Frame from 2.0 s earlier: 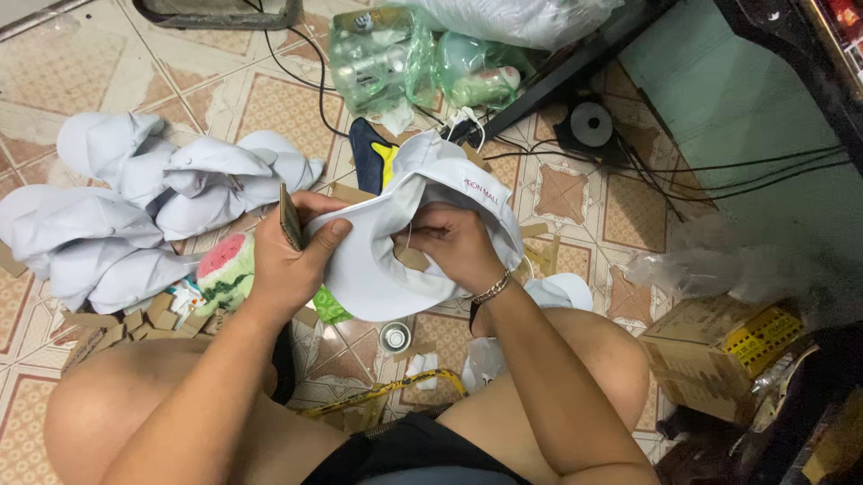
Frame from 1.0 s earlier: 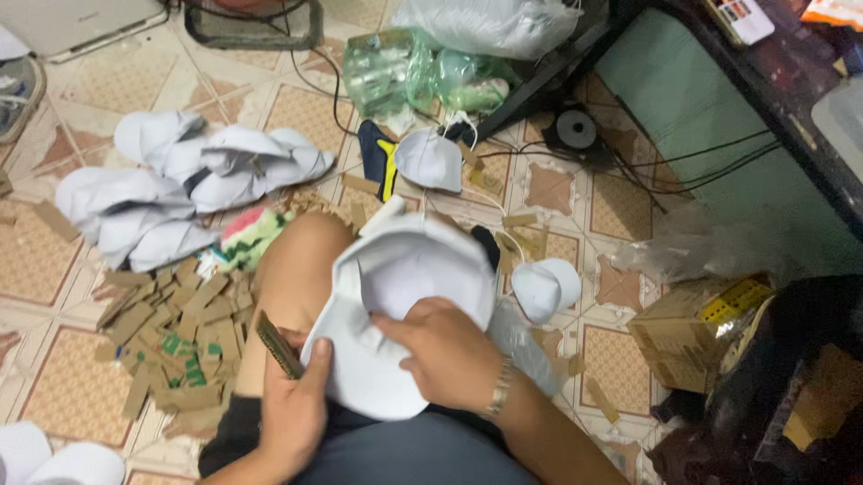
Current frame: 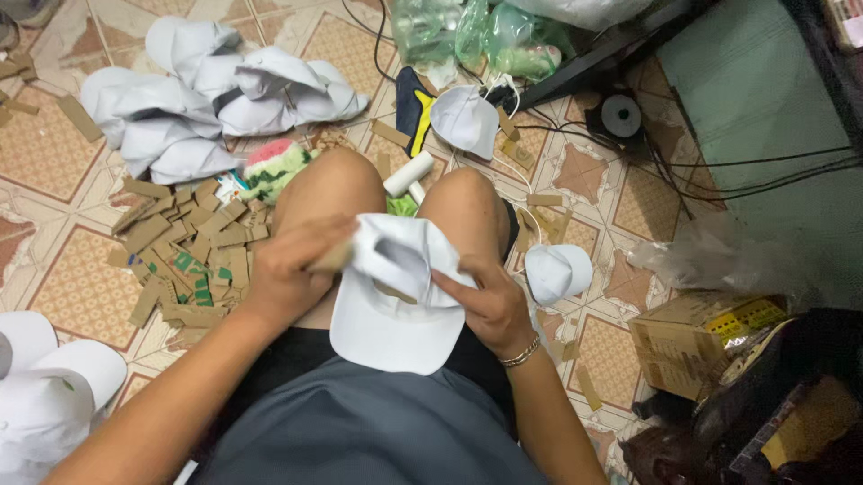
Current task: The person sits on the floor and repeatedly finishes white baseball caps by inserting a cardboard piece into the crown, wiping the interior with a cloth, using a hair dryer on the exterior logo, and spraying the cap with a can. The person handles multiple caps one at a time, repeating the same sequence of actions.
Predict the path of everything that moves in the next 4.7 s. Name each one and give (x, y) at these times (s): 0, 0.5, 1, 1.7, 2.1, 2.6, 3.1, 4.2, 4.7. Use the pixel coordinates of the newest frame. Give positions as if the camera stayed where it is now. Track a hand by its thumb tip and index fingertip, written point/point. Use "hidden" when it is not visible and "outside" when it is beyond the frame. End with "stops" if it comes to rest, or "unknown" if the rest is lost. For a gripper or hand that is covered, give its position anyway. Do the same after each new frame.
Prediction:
white baseball cap: (401, 290) (400, 291) (408, 281) (427, 259) (175, 216) (44, 191) stops
white baseball cap with leaf logo: (464, 120) (464, 120) (464, 120) (464, 120) (464, 120) (464, 120) (464, 120) (442, 129) (437, 87)
cardboard strip: (334, 256) (357, 272) (417, 310) (364, 243) outside hidden hidden (356, 106) (373, 99)
left hand: (343, 259)/(355, 226) (329, 295)/(372, 248) (383, 297)/(405, 268) (386, 262)/(407, 278) (37, 173)/(49, 162) (28, 228)/(47, 222) (84, 163)/(86, 171) (361, 122)/(358, 114) (387, 122)/(381, 90)
right hand: (466, 286)/(440, 264) (471, 295)/(432, 287) (448, 279)/(485, 241) (399, 360)/(383, 346) (393, 295)/(385, 285) (414, 223)/(415, 207) (387, 248)/(388, 222) (432, 139)/(437, 138) (433, 60)/(424, 57)

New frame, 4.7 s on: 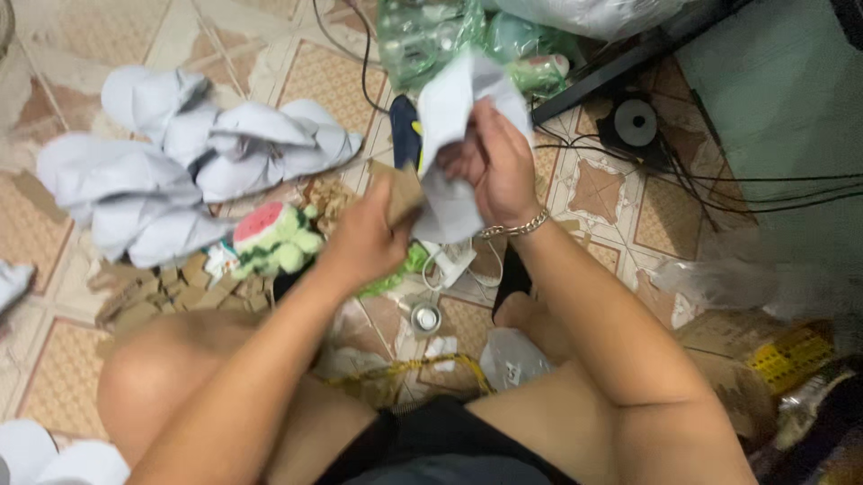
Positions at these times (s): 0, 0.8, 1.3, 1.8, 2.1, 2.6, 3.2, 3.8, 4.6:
white baseball cap with leaf logo: (461, 135) (365, 206) (332, 192) (226, 115) (240, 106) (414, 234) (361, 482) (352, 455) (263, 207)
cardboard strip: (396, 191) (261, 164) (218, 143) (85, 127) (108, 110) (259, 228) outside outside (101, 228)
watermelon plush toy: (274, 236) hidden hidden hidden hidden (628, 330) (409, 423) (396, 356) (261, 162)
brown patterned cloth: (330, 199) (330, 199) (330, 199) (330, 199) (330, 199) (330, 199) (330, 199) (330, 199) (360, 236)
left hand: (416, 221)/(407, 180) (300, 204)/(268, 159) (244, 187)/(210, 157) (145, 154)/(91, 141) (156, 136)/(101, 116) (312, 250)/(273, 216) outside outside (197, 217)/(161, 218)
right hand: (471, 127)/(457, 120) (373, 194)/(380, 152) (395, 148)/(402, 123) (266, 230)/(271, 225) (271, 244)/(261, 222) (572, 341)/(584, 300) outside/(448, 450) (386, 417)/(376, 412) (374, 252)/(361, 224)

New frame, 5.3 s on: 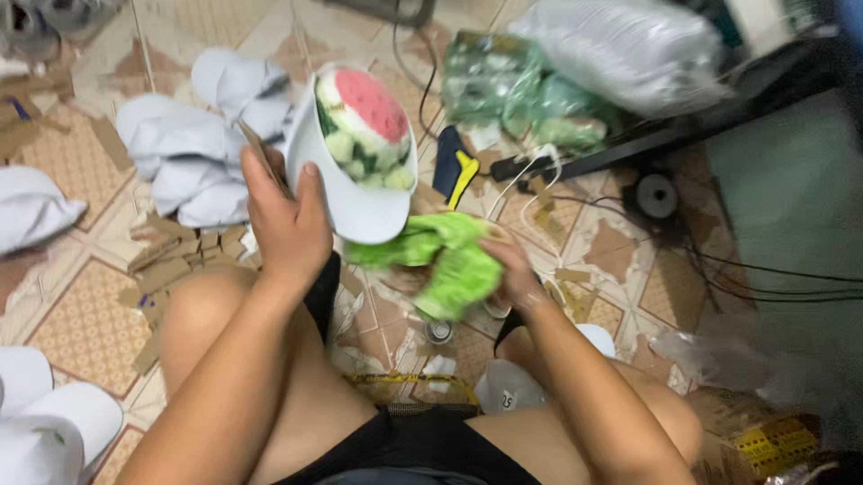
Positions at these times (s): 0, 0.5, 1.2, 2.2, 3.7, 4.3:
white baseball cap with leaf logo: (351, 175) outside outside (379, 484) (414, 434) outside
cardboard strip: (264, 156) (348, 448) (302, 469) (292, 437) outside outside
green cloth: (438, 256) outside (431, 368) outside (521, 444) outside
brown patterned cloth: (411, 279) outside (454, 454) outside (488, 455) outside
left hand: (310, 166)/(276, 146) (379, 456)/(361, 421) outside/(321, 448) (346, 473)/(356, 438) outside/(407, 444) outside
right hand: (486, 244)/(473, 223) outside (372, 455)/(381, 422) outside/(516, 443) outside/(377, 473) outside/(491, 442)

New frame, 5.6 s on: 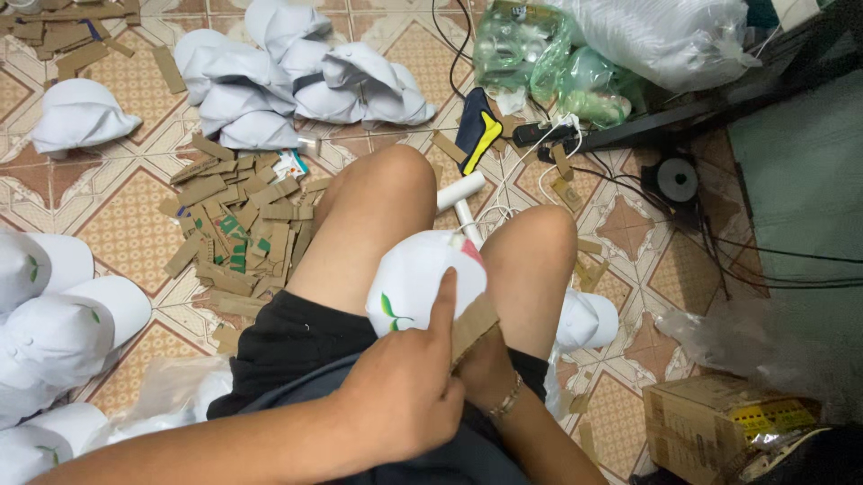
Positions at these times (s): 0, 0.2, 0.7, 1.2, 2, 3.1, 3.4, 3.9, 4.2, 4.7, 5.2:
white baseball cap with leaf logo: (425, 283) (461, 314) (465, 295) (454, 294) (411, 278) (469, 52) (463, 35) outside outside (540, 27) (555, 27)
cardboard strip: (473, 326) (481, 345) (504, 399) (498, 415) (338, 379) (394, 90) (379, 71) (406, 25) (426, 33) (416, 19) (436, 15)
white handheld steamer dryer: (460, 193) (460, 193) (460, 193) (460, 193) (460, 193) (469, 219) (471, 201) (558, 123) (662, 141) (697, 158) (709, 166)
left hand: (448, 393)/(435, 279) (487, 420)/(517, 334) (450, 367)/(445, 356) (446, 390)/(447, 372) (340, 319)/(350, 303) (440, 84)/(442, 78) (425, 71)/(437, 65) (449, 13)/outside (463, 5)/outside (450, 10)/(487, 7) (474, 8)/(505, 6)
right hand: (432, 350)/(446, 302) (439, 365)/(446, 322) (454, 389)/(457, 360) (455, 381)/(461, 342) (476, 355)/(414, 284) (457, 190)/(458, 188) (452, 218)/(464, 205) (544, 137)/(534, 134) (647, 120)/(635, 114) (658, 154)/(642, 166) (668, 169)/(662, 163)

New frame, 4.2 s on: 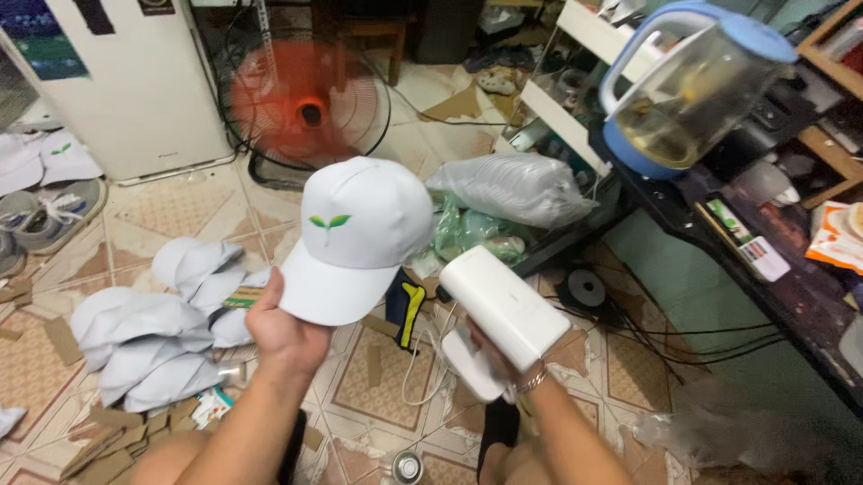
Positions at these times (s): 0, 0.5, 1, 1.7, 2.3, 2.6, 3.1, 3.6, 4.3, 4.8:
white baseball cap with leaf logo: (357, 236) (358, 256) (369, 255) (376, 285) (369, 283) (369, 279) (372, 288) (346, 315) (321, 374) (322, 401)
cardboard strip: (245, 298) (231, 292) (248, 285) (265, 287) (264, 287) (267, 294) (263, 288) (214, 263) (238, 292) (279, 314)
white handheld steamer dryer: (502, 310) (533, 326) (547, 327) (523, 320) (512, 332) (490, 350) (525, 330) (525, 348) (487, 374) (474, 377)
left hand: (275, 266)/(313, 244) (263, 275)/(305, 254) (283, 270)/(321, 250) (294, 294)/(332, 268) (286, 295)/(324, 269) (288, 298)/(329, 268) (287, 302)/(323, 275) (241, 312)/(267, 299) (250, 358)/(283, 326) (278, 376)/(302, 369)
right hand: (478, 302)/(469, 296) (492, 340)/(486, 351) (508, 347)/(504, 340) (488, 355)/(483, 351) (483, 366)/(480, 358) (477, 367)/(476, 352) (488, 369)/(490, 336) (499, 372)/(499, 352) (506, 371)/(498, 358) (508, 371)/(497, 365)

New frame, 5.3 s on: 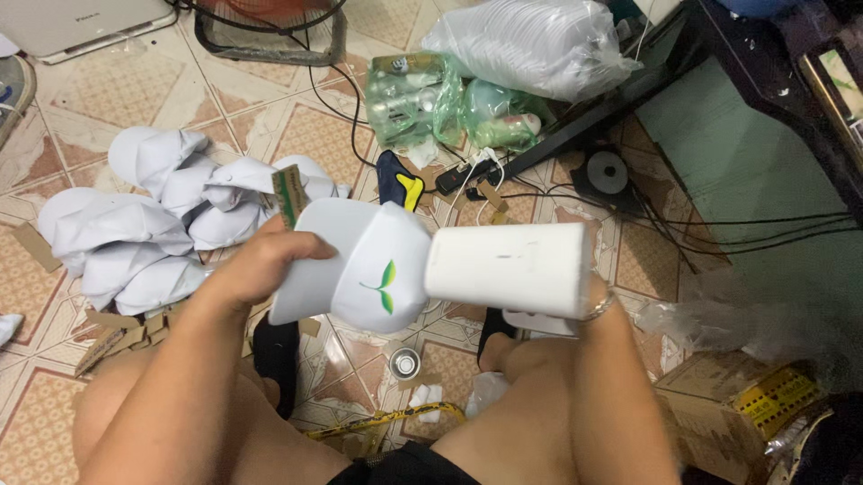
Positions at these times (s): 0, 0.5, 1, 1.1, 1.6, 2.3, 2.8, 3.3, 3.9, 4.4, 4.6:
white baseball cap with leaf logo: (357, 265) (357, 256) (360, 272) (367, 273) (378, 254) (366, 220) (379, 167) (372, 171) (366, 154) (373, 163) (369, 160)
cardboard strip: (289, 194) (285, 195) (342, 232) (347, 235) (350, 251) (315, 228) (287, 226) (287, 229) (281, 225) (285, 218) (280, 217)
watermelon plush toy: hidden hidden hidden hidden (348, 215) (334, 185) hidden hidden hidden hidden hidden
white handheld steamer dryer: (506, 269) (490, 266) (444, 279) (452, 262) (466, 231) (469, 215) (496, 216) (474, 226) (492, 210) (479, 233) (499, 210)
left hand: (320, 249)/(339, 244) (318, 247)/(337, 231) (358, 270)/(363, 259) (364, 275)/(363, 266) (364, 276)/(359, 259) (353, 258)/(354, 240) (346, 219)/(358, 190) (356, 239)/(364, 198) (345, 244)/(359, 192) (342, 245)/(362, 197) (338, 244)/(358, 197)
right hand: (520, 268)/(507, 255) (519, 259)/(506, 246) (469, 302)/(455, 272) (467, 298)/(453, 265) (470, 275)/(464, 260) (470, 259)/(472, 252) (474, 256)/(475, 250) (442, 255)/(444, 248) (451, 257)/(452, 246) (450, 264)/(444, 254) (457, 259)/(454, 251)

